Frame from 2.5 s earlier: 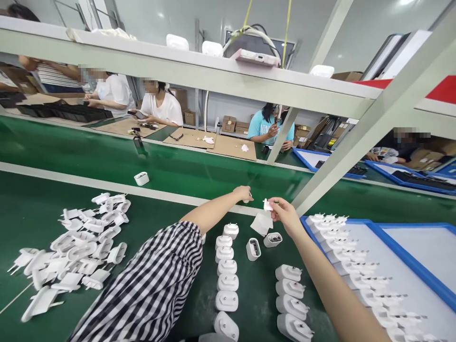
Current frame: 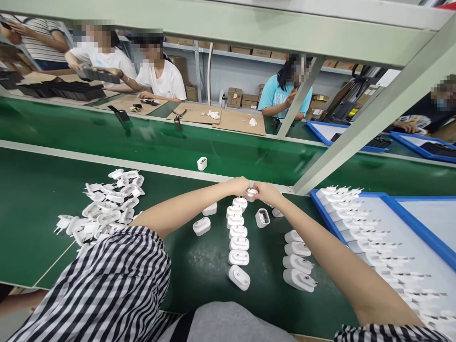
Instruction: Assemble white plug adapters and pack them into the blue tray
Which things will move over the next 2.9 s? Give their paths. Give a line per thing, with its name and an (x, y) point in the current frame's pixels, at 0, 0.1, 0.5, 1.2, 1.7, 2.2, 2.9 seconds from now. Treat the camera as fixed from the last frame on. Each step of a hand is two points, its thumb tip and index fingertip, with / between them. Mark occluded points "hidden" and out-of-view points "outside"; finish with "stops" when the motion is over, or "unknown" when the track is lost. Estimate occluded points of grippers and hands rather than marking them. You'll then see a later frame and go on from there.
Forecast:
white adapter housing: (202, 163) (202, 163) (202, 163) (216, 169) (201, 199) (206, 199) (206, 198)
white pronged plug cap: hidden hidden hidden hidden hidden (159, 192) (209, 187)
left hand: (246, 198)/(244, 195) (246, 198)/(244, 196) (245, 200)/(245, 197) (226, 169)/(223, 166) (203, 200)/(206, 190) (170, 181)/(171, 179) (215, 182)/(218, 181)
right hand: (253, 197)/(251, 192) (253, 197)/(251, 192) (253, 197)/(250, 194) (259, 197)/(254, 186) (249, 198)/(247, 191) (239, 193)/(234, 187) (208, 190)/(201, 182)

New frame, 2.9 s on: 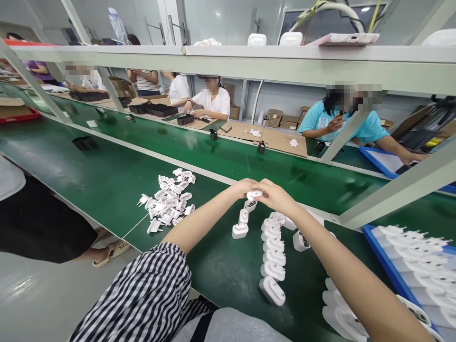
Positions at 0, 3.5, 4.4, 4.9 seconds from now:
white pronged plug cap: hidden (367, 230) (311, 237) (311, 242)
right hand: (256, 197)/(250, 189) (370, 229)/(364, 227) (313, 246)/(308, 240) (314, 245)/(307, 245)

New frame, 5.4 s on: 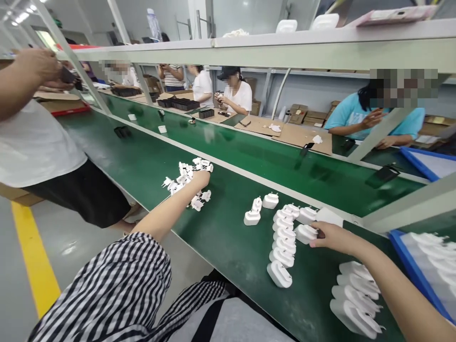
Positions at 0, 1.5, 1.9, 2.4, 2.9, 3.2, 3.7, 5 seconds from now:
white adapter housing: hidden (341, 237) (342, 236) (344, 237) (342, 238) (350, 244) (362, 258) outside
short row of white adapters: (356, 298) (356, 298) (356, 298) (356, 298) (356, 298) (356, 298) (359, 292) outside
right hand: (311, 237)/(308, 229) (351, 238)/(342, 231) (351, 238)/(343, 231) (352, 239)/(345, 233) (351, 239)/(344, 234) (358, 247)/(352, 239) (386, 256)/(355, 246) outside

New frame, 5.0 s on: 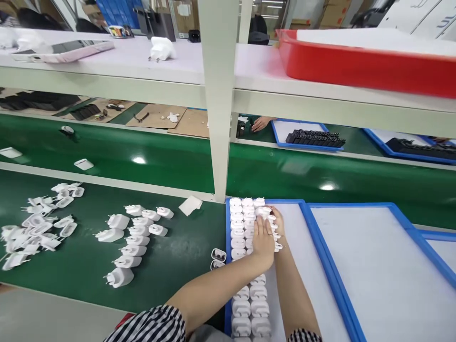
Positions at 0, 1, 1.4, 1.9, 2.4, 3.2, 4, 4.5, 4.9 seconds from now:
short row of white adapters: (271, 231) (264, 228) (263, 229) (264, 230) (263, 229) (265, 230) (266, 219) stops
left hand: (269, 241)/(267, 220) (260, 205)/(260, 202) (260, 206)/(260, 202) (262, 205)/(263, 201) (261, 207)/(261, 204) (260, 203)/(264, 202) (184, 216)/(183, 218) (58, 290)/(72, 277) (123, 287)/(117, 252)
right hand: (274, 206)/(268, 209) (261, 245)/(266, 229) (262, 244)/(266, 229) (261, 243)/(266, 230) (266, 246)/(266, 230) (277, 232)/(272, 225) unknown

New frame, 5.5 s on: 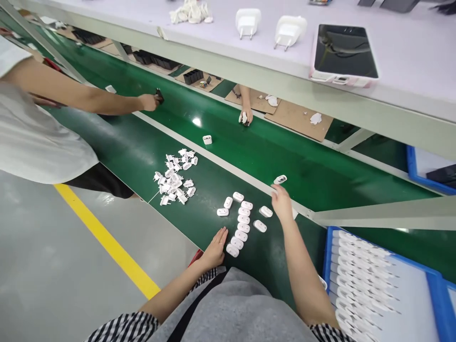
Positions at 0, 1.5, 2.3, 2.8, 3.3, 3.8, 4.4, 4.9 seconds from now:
white adapter housing: (266, 212) (266, 212) (261, 189) (261, 188) (255, 192) stops
white adapter housing: (260, 226) (260, 218) (261, 196) (259, 197) (254, 200) stops
left hand: (220, 251)/(228, 231) (241, 205)/(243, 198) (249, 201)/(255, 200) (258, 210)/(258, 202) (244, 210)/(254, 204) (236, 253)/(242, 223) (243, 216)/(246, 208) (244, 219)/(248, 213)
right hand: (271, 191)/(268, 184) (257, 221)/(276, 204) (261, 198)/(264, 183) (269, 193)/(264, 187) (275, 191)/(269, 186) (265, 188)/(255, 190) stops

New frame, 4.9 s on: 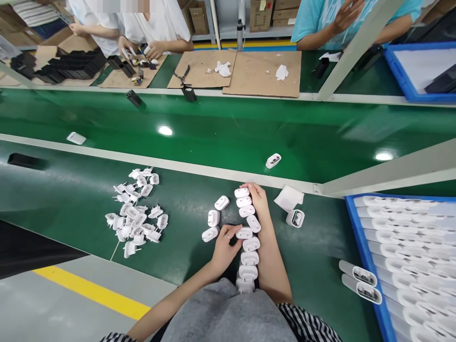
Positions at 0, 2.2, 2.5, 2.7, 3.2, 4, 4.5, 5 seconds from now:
long row of white adapters: (249, 255) (249, 255) (249, 255) (249, 255) (249, 260) (253, 262) outside outside
open white adapter shell: (274, 161) (286, 186) (279, 204) stops
left hand: (239, 235)/(242, 225) (282, 190)/(290, 176) (249, 209)/(260, 204) (226, 242)/(237, 228) (238, 239)/(240, 229) (258, 295)/(245, 243) outside outside

